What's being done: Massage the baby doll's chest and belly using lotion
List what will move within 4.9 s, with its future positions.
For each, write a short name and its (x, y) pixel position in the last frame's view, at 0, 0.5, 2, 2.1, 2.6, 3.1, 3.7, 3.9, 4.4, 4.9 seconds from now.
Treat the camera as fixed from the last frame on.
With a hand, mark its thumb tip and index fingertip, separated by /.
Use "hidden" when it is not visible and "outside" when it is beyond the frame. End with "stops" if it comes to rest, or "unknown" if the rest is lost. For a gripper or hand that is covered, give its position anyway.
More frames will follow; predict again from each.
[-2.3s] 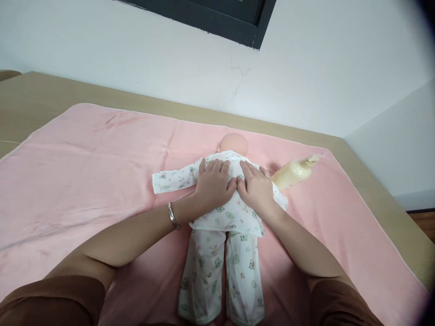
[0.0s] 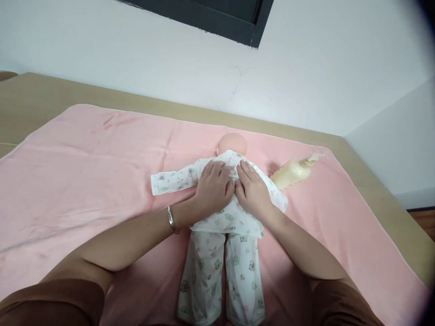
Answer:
left hand: (230, 181)/(233, 170) (230, 180)/(231, 167) (230, 180)/(231, 161) (230, 180)/(231, 162) (230, 179)/(228, 159) (231, 178)/(230, 162) (226, 175)/(229, 162) (225, 175)/(228, 162) (222, 172)/(226, 160) (287, 163)/(297, 176)
right hand: (238, 182)/(235, 166) (237, 179)/(236, 163) (236, 180)/(234, 162) (237, 180)/(234, 162) (236, 179)/(236, 160) (235, 178)/(234, 161) (231, 186)/(227, 168) (233, 185)/(230, 167) (227, 196)/(224, 175) (325, 188)/(324, 157)

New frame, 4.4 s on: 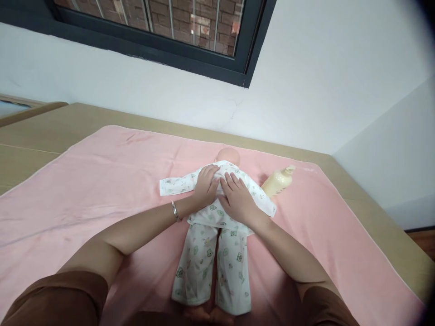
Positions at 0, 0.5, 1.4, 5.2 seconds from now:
left hand: (217, 177)/(221, 169) (264, 169)/(274, 180) (277, 160)/(289, 168) (233, 189)/(259, 187)
right hand: (221, 198)/(219, 180) (292, 187)/(292, 164) (289, 173)/(290, 173) (234, 202)/(232, 168)

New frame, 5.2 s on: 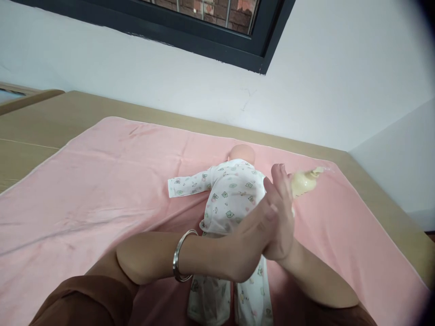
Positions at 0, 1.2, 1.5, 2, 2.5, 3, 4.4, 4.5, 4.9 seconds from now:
left hand: (279, 209)/(303, 201) (237, 169)/(242, 164) (233, 174)/(238, 166) (234, 176)/(239, 166) (234, 176)/(237, 164) (235, 176)/(240, 166) (239, 179)/(240, 175) (238, 180)/(238, 179) (237, 179)/(239, 167)
right hand: (273, 222)/(273, 178) (240, 180)/(231, 171) (239, 185)/(240, 169) (237, 190)/(235, 173) (234, 198)/(228, 182) (238, 192)/(237, 174) (244, 183)/(244, 172) (244, 184)/(243, 175) (242, 184)/(246, 167)

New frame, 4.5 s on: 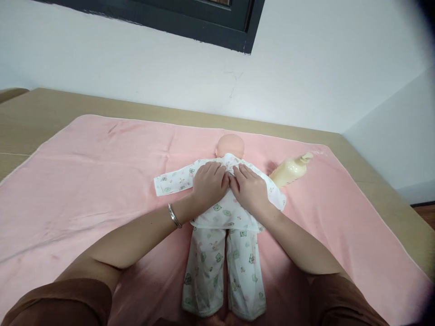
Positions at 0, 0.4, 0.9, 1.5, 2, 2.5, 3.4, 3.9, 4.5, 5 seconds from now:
left hand: (226, 174)/(226, 172) (225, 173)/(227, 160) (224, 173)/(227, 159) (227, 176)/(228, 163) (225, 176)/(228, 161) (226, 177)/(229, 168) (226, 176)/(226, 160) (226, 176)/(227, 167) stops
right hand: (232, 177)/(232, 168) (231, 177)/(234, 159) (231, 177)/(235, 159) (232, 178)/(235, 163) (230, 180)/(233, 163) (231, 178)/(233, 166) (232, 177)/(235, 160) (234, 178)/(233, 170) (233, 179)/(232, 172) (233, 179)/(230, 172)

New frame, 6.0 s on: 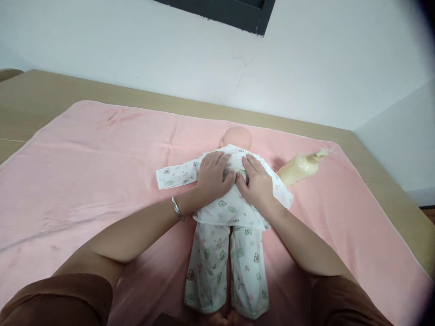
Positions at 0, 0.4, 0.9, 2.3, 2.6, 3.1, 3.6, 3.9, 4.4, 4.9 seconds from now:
left hand: (230, 171)/(232, 157) (230, 171)/(232, 157) (231, 171)/(231, 157) (231, 171)/(236, 162) (231, 169)/(233, 154) (231, 171)/(233, 160) (231, 172)/(232, 171) (232, 171)/(234, 156) (231, 172)/(234, 156) (231, 173)/(232, 172)
right hand: (238, 173)/(241, 158) (239, 173)/(241, 158) (239, 173)/(241, 158) (240, 174)/(238, 162) (240, 174)/(239, 157) (241, 174)/(238, 160) (241, 175)/(236, 168) (237, 174)/(237, 156) (239, 173)/(239, 156) (241, 174)/(238, 169)

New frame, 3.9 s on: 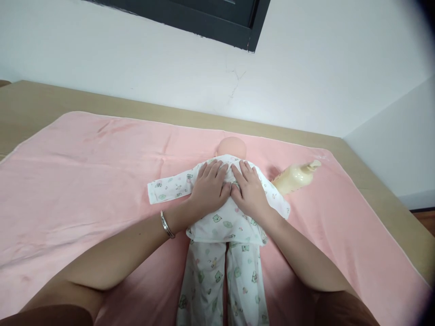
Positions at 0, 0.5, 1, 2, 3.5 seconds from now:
left hand: (227, 183)/(229, 168) (227, 184)/(229, 167) (226, 186)/(227, 184) (227, 183)/(225, 169) (222, 183)/(225, 166)
right hand: (233, 186)/(232, 167) (234, 185)/(234, 167) (236, 186)/(233, 181) (235, 185)/(237, 169) (233, 188)/(230, 169)

